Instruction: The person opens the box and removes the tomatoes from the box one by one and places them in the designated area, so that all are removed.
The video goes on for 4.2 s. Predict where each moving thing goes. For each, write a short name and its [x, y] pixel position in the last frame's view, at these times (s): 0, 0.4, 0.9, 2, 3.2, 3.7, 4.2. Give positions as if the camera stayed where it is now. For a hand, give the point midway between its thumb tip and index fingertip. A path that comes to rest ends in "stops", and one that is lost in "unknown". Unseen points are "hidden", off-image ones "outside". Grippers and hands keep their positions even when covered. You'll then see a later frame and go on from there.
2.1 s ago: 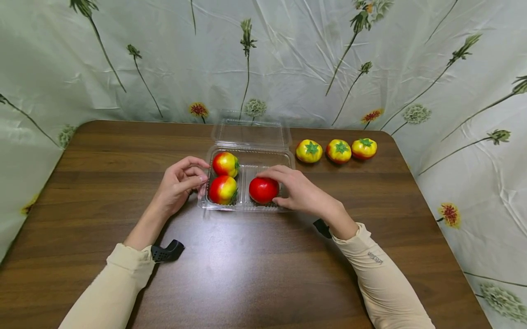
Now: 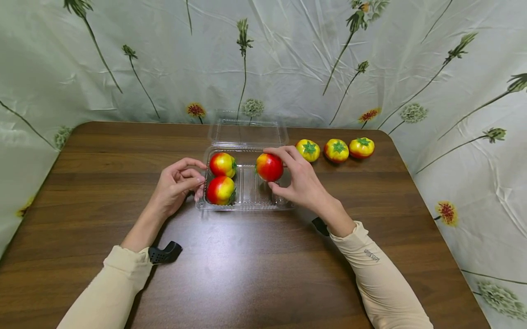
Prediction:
red and yellow tomato: [269, 166] [274, 163] [281, 161] [303, 161] [308, 174] [311, 174] [313, 175]
right hand: [266, 167] [271, 163] [280, 161] [301, 160] [307, 174] stops

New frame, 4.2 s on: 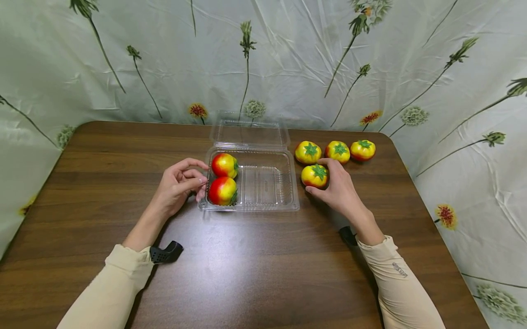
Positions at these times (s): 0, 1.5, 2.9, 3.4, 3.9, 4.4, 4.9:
right hand: [311, 175] [311, 166] [267, 167] [240, 175] [227, 179] [223, 187] [220, 190]

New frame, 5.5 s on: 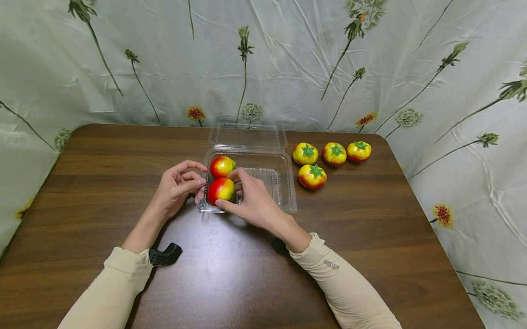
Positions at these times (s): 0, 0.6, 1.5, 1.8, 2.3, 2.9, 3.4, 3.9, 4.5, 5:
red and yellow tomato: [221, 192] [224, 188] [236, 176] [240, 172] [250, 166] [257, 166] [260, 168] [266, 167] [272, 166] [289, 160]
right hand: [219, 192] [221, 188] [232, 174] [236, 172] [246, 165] [251, 165] [252, 166] [259, 165] [264, 165] [283, 158]

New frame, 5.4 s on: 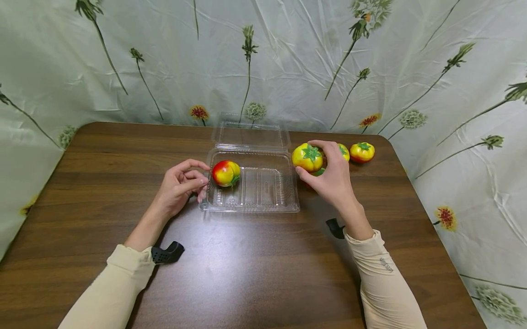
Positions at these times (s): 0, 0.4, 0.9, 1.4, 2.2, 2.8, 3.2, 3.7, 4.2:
red and yellow tomato: [307, 158] [320, 158] [336, 157] [345, 161] [345, 167] [342, 175] [343, 176] stops
right hand: [302, 156] [316, 156] [332, 156] [342, 158] [343, 165] [339, 173] [340, 172] [342, 168] [340, 166]

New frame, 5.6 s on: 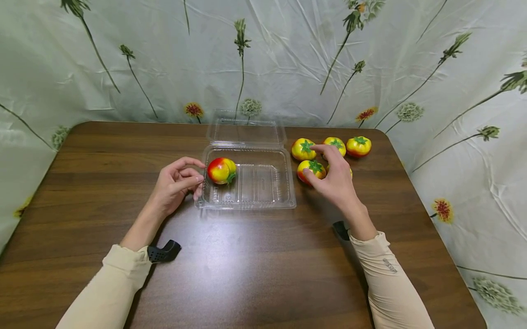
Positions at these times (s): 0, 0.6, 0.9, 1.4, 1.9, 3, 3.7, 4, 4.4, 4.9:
right hand: [306, 160] [281, 161] [268, 161] [249, 164] [225, 169] [214, 177] [215, 175] [215, 175] [221, 174] [224, 174]

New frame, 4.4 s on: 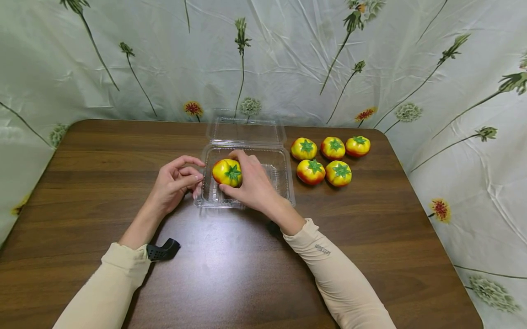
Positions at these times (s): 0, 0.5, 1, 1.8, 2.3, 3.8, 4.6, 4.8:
red and yellow tomato: [227, 173] [230, 173] [232, 170] [255, 159] [284, 151] [337, 151] [362, 156] [366, 159]
right hand: [221, 172] [224, 173] [226, 171] [250, 158] [279, 150] [335, 149] [362, 154] [366, 156]

